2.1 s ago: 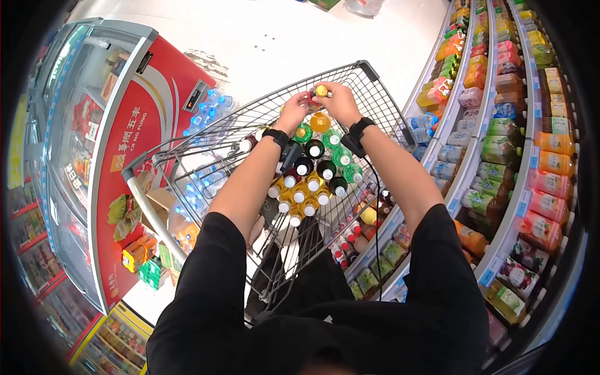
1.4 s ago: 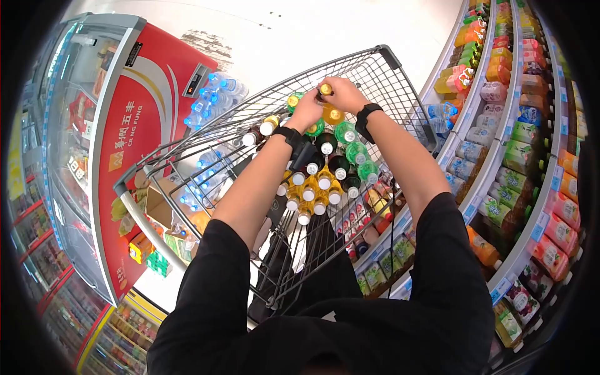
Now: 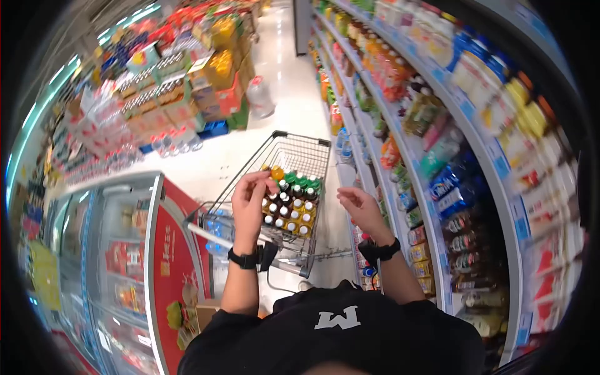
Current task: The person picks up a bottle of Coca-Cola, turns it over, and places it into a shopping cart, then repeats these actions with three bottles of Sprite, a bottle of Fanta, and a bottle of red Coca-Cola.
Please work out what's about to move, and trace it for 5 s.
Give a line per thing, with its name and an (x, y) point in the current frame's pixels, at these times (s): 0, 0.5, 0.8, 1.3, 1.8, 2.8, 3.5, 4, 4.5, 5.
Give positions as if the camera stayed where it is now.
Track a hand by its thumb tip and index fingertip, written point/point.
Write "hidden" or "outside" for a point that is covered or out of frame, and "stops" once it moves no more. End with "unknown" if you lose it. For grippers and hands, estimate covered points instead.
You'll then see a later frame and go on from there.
left hand: (263, 181)/(266, 174) (430, 233)/(434, 226) (480, 293)/(486, 289) (503, 355)/(516, 350) unknown
right hand: (341, 198)/(339, 191) (440, 278)/(440, 268) (470, 320)/(473, 312) outside/(503, 369) unknown

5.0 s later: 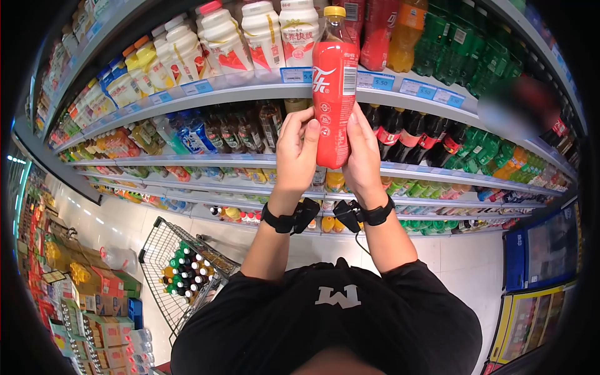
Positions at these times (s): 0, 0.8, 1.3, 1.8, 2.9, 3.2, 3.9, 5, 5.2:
red-label Coca-Cola bottle with yellow cap: (334, 92) (324, 91) (331, 94) (326, 97) (328, 97) (323, 99) (321, 96) (205, 165) (161, 198)
left hand: (319, 122)/(316, 109) (323, 128)/(308, 103) (319, 130)/(315, 105) (318, 129)/(305, 102) (323, 127)/(313, 107) (312, 122)/(303, 101) (314, 125)/(305, 106) (223, 188)/(210, 169) (181, 216)/(169, 202)
right hand: (352, 115)/(345, 94) (338, 119)/(345, 89) (332, 120)/(333, 92) (335, 117)/(337, 92) (329, 120)/(341, 87) (339, 118)/(343, 88) (325, 120)/(334, 92) (225, 183)/(218, 148) (182, 213)/(172, 182)

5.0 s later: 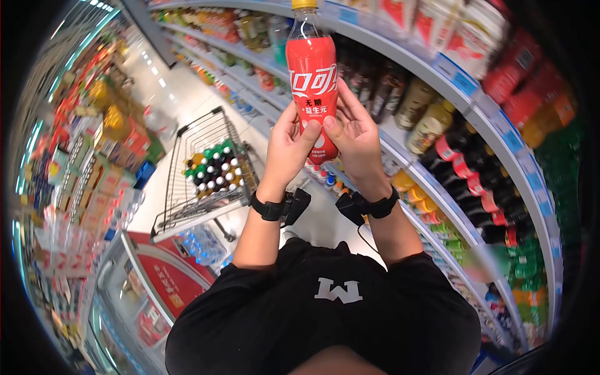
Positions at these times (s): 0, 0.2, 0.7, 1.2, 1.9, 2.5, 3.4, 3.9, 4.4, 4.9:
red-label Coca-Cola bottle with yellow cap: (313, 86) (243, 90) (155, 123) (170, 114) (216, 129) (224, 136) (214, 133) stops
left hand: (319, 121)/(313, 94) (253, 119)/(249, 98) (181, 138)/(165, 123) (186, 123)/(178, 120) (219, 133)/(220, 131) (224, 141)/(227, 137) (134, 181)/(132, 176) (132, 243)/(132, 239) (195, 230)/(183, 222) (192, 222)/(183, 220)
right hand: (325, 118)/(336, 80) (257, 117)/(264, 81) (147, 115)/(142, 98) (165, 112)/(164, 106) (215, 127)/(212, 124) (223, 135)/(220, 132) (213, 134)/(212, 130) (222, 185)/(221, 178) (244, 214)/(233, 203) (240, 208)/(229, 202)

